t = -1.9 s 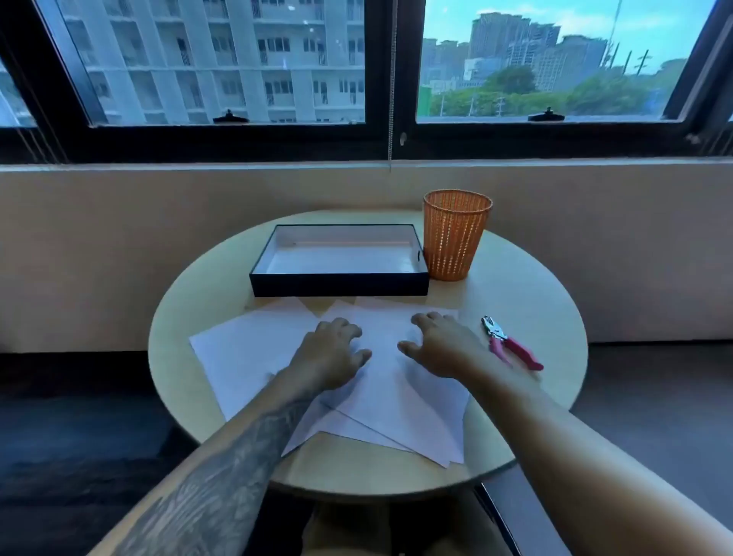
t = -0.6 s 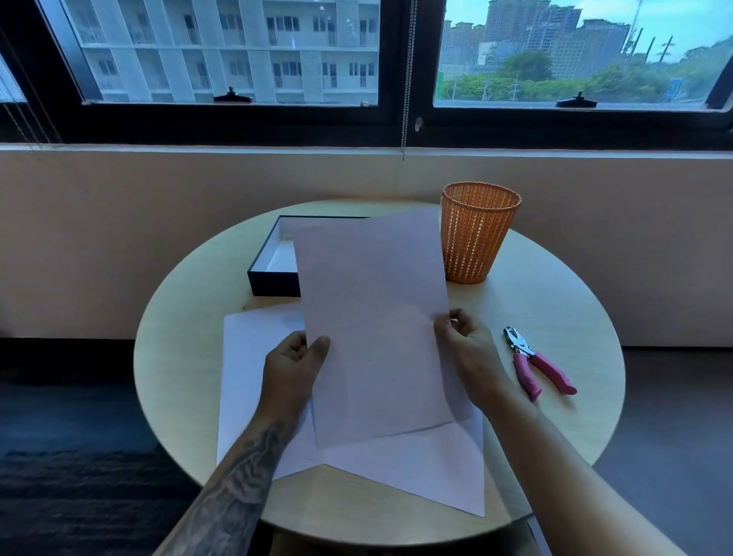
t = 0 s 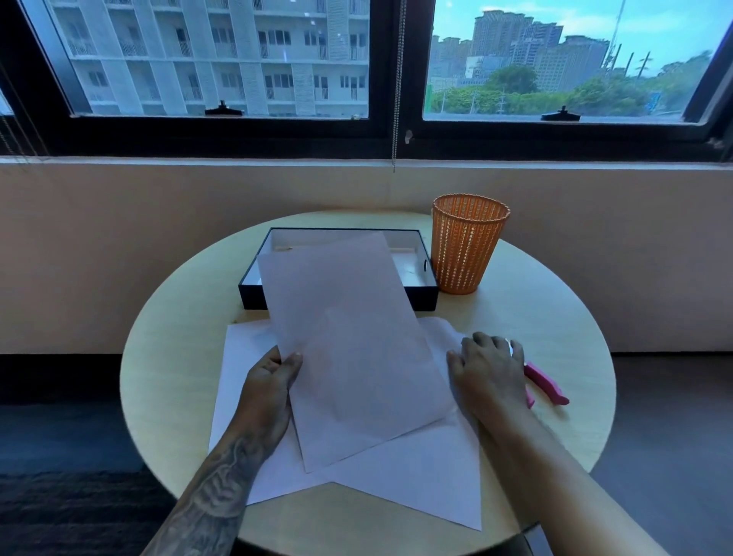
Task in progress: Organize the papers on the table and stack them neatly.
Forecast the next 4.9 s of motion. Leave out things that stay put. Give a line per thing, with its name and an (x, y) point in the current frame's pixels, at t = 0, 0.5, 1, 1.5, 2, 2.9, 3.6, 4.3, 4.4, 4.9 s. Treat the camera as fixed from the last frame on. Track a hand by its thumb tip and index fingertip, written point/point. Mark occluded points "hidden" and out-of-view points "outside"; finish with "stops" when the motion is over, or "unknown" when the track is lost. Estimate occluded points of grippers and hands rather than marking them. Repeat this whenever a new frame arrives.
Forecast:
white paper stack: (349, 347) (351, 346) (343, 349) (298, 372) (357, 374) (373, 296) (292, 302) (265, 306) (256, 304) (260, 302)
white paper sheet: (418, 447) (452, 339) (462, 248) (378, 364) hidden hidden hidden hidden hidden hidden
white paper sheet: (246, 401) (246, 401) (246, 401) (246, 401) (246, 401) (246, 401) (246, 401) (246, 401) (246, 401) (313, 445)
left hand: (296, 356)/(308, 343) (292, 363)/(305, 338) (293, 363)/(305, 334) (291, 354)/(307, 342) (306, 362)/(312, 345) (314, 315)/(319, 296) (248, 320)/(254, 311) (227, 333)/(231, 323) stops
right hand: (457, 350)/(465, 351) (493, 299)/(501, 268) (514, 208)/(542, 196) (438, 307)/(444, 280) (425, 308)/(430, 291) (428, 314)/(427, 299) (388, 337)/(378, 325) (360, 380)/(368, 348) (370, 377)/(374, 351) (368, 375)/(360, 364)

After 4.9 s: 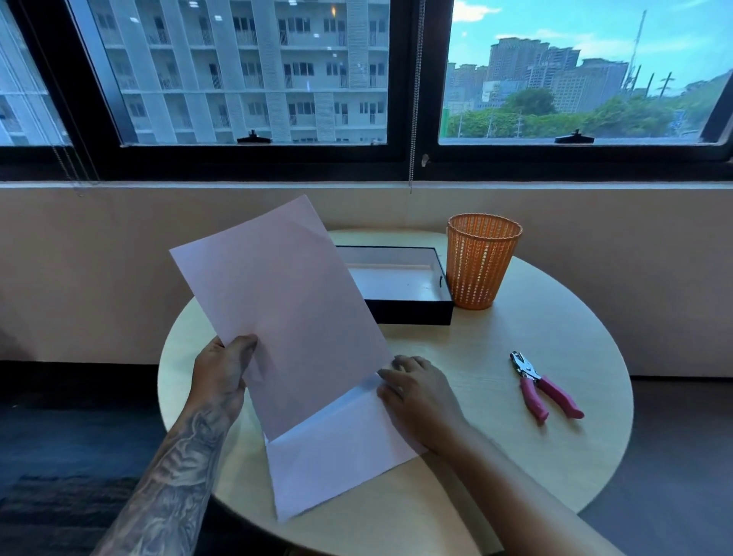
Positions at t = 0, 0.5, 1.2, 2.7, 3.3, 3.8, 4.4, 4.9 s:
white paper stack: (286, 312) (320, 342) (333, 358) (401, 304) (401, 324) (395, 319) (374, 318) (395, 297)
white paper sheet: (334, 441) (432, 339) (467, 278) hidden hidden hidden hidden hidden
left hand: (256, 340)/(256, 330) (279, 358)/(283, 351) (292, 356)/(299, 352) (296, 292)/(301, 286) (312, 328)/(321, 315) (311, 332)/(319, 316) (306, 262)/(311, 264) (359, 306)/(351, 293)
right hand: (385, 383)/(378, 373) (485, 340)/(472, 339) (515, 304)/(510, 310) (476, 326)/(471, 327) (474, 331)/(476, 312) (477, 330)/(478, 313) (456, 298)/(475, 255) (465, 295)/(454, 296)

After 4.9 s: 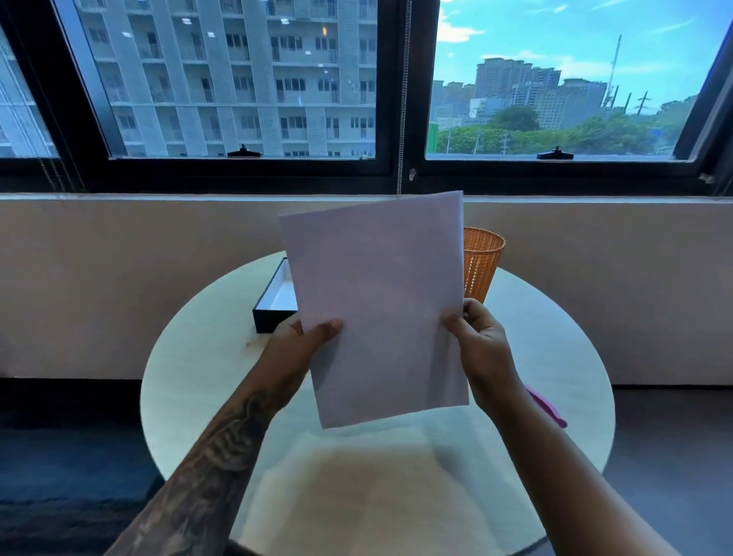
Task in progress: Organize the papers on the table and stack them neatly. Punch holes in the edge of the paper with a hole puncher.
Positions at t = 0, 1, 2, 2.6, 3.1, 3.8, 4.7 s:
white paper stack: (380, 310) (383, 313) (346, 324) (320, 323) (315, 318) (309, 317) (306, 315)
pink-handled hole puncher: (546, 408) (546, 408) (481, 384) (429, 426) (391, 435) (384, 435) (377, 433)
left hand: (345, 319)/(337, 305) (342, 344)/(348, 344) (323, 364)/(329, 365) (309, 363)/(314, 367) (305, 363)/(311, 367) stops
right hand: (449, 307)/(439, 308) (440, 326)/(433, 320) (482, 395)/(483, 388) (442, 414)/(418, 434) (393, 417)/(401, 452) (389, 416)/(399, 454) (376, 413)/(396, 451)

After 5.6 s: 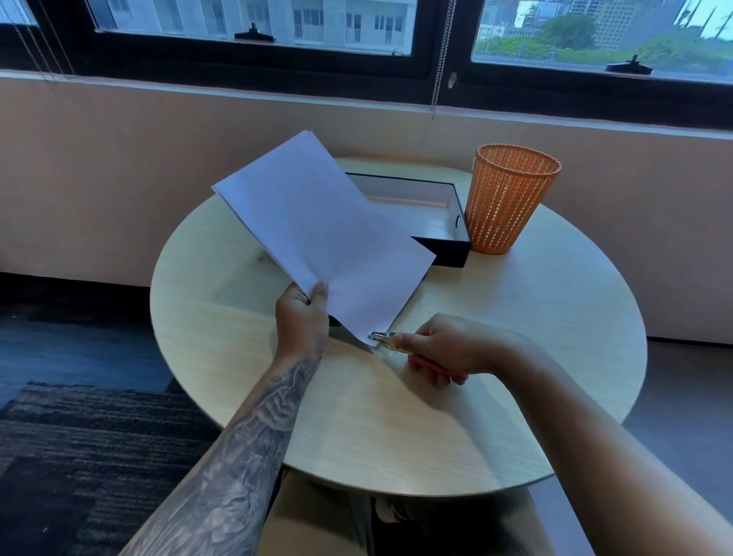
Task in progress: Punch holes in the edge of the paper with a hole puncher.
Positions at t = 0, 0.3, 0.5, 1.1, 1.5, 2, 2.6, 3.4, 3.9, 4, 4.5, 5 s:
white paper stack: (326, 235) (321, 231) (314, 228) (312, 214) (310, 221) (311, 224) (305, 225) (309, 229) (314, 227) stops
pink-handled hole puncher: (412, 353) (421, 354) (429, 347) (425, 335) (425, 322) (419, 348) (421, 346) (413, 346) stops
left hand: (322, 280)/(319, 303) (318, 280)/(309, 305) (314, 280)/(313, 300) (312, 276)/(318, 283) (310, 278)/(318, 280) (308, 279)/(310, 297) (304, 278)/(303, 301) (309, 279)/(313, 296) (312, 279)/(310, 302) (311, 280)/(305, 304) (313, 277)/(311, 299) (314, 279)/(312, 301)
right hand: (393, 334)/(420, 371) (400, 332)/(422, 369) (418, 334)/(424, 361) (410, 337)/(420, 352) (411, 338)/(407, 338) (408, 359)/(419, 368) (409, 356)/(417, 365) (405, 355)/(411, 367) (399, 354)/(407, 369) stops

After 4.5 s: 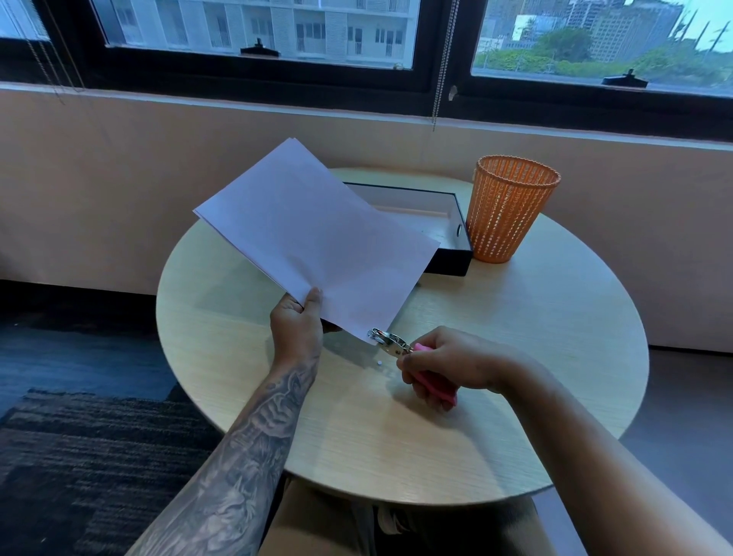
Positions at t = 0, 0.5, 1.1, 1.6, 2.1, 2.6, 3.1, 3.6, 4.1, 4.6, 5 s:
white paper stack: (318, 237) (320, 239) (318, 239) (321, 241) (341, 250) (340, 246) (329, 228) (351, 222) (344, 237) (326, 229) (327, 240)
pink-handled hole puncher: (413, 360) (415, 359) (414, 361) (415, 363) (420, 371) (423, 371) (438, 322) (433, 308) (430, 318) (435, 346) (437, 345)
left hand: (317, 285)/(315, 307) (318, 287)/(316, 309) (317, 290)/(313, 312) (318, 289)/(308, 314) (330, 291)/(337, 296) (329, 291)/(336, 302) (322, 288)/(329, 289) (342, 286)/(346, 275) (363, 305)/(363, 294) (362, 304)/(363, 296) (359, 305)/(359, 298)
right hand: (398, 362)/(409, 380) (398, 359)/(409, 379) (398, 362)/(409, 380) (399, 364)/(412, 383) (405, 369)/(422, 389) (407, 370)/(423, 391) (425, 328)/(415, 325) (424, 306)/(402, 297) (417, 321)/(403, 313) (427, 357)/(433, 366) (427, 357)/(432, 366)

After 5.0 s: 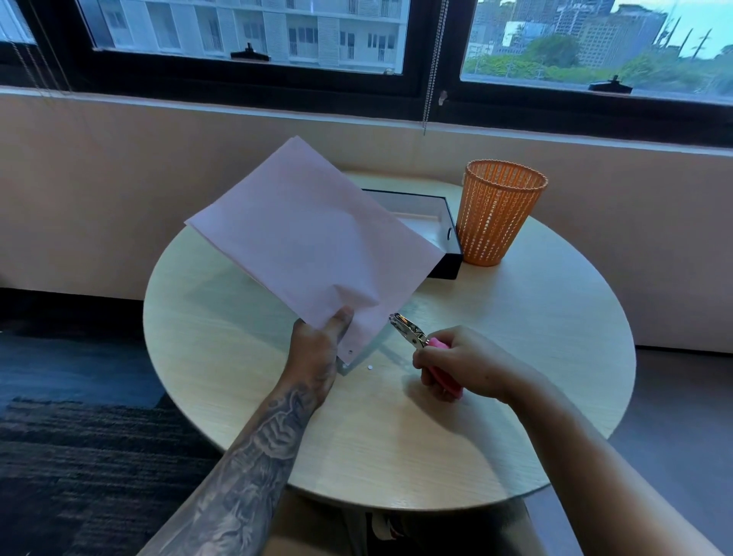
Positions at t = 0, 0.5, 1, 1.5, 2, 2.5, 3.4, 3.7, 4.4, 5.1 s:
white paper stack: (316, 244) (321, 242) (321, 240) (319, 245) (304, 262) (307, 265) (309, 260) (293, 253) (347, 238) (343, 216)
pink-handled hole puncher: (427, 349) (421, 344) (424, 344) (421, 350) (405, 370) (406, 368) (404, 363) (423, 358) (452, 293) (453, 285)
left hand: (349, 310)/(349, 302) (353, 310)/(352, 299) (354, 312)/(350, 300) (348, 316)/(350, 307) (331, 333)/(329, 338) (329, 332)/(334, 333) (331, 331)/(336, 339) (325, 326)/(328, 328) (329, 317)/(334, 312) (377, 336)/(386, 336)
right hand: (417, 360)/(422, 370) (410, 354)/(419, 365) (411, 347)/(420, 363) (406, 346)/(415, 368) (393, 372)/(405, 391) (396, 369)/(407, 389) (393, 365)/(407, 387) (407, 361)/(417, 376) (439, 306)/(425, 298) (437, 295)/(423, 286)

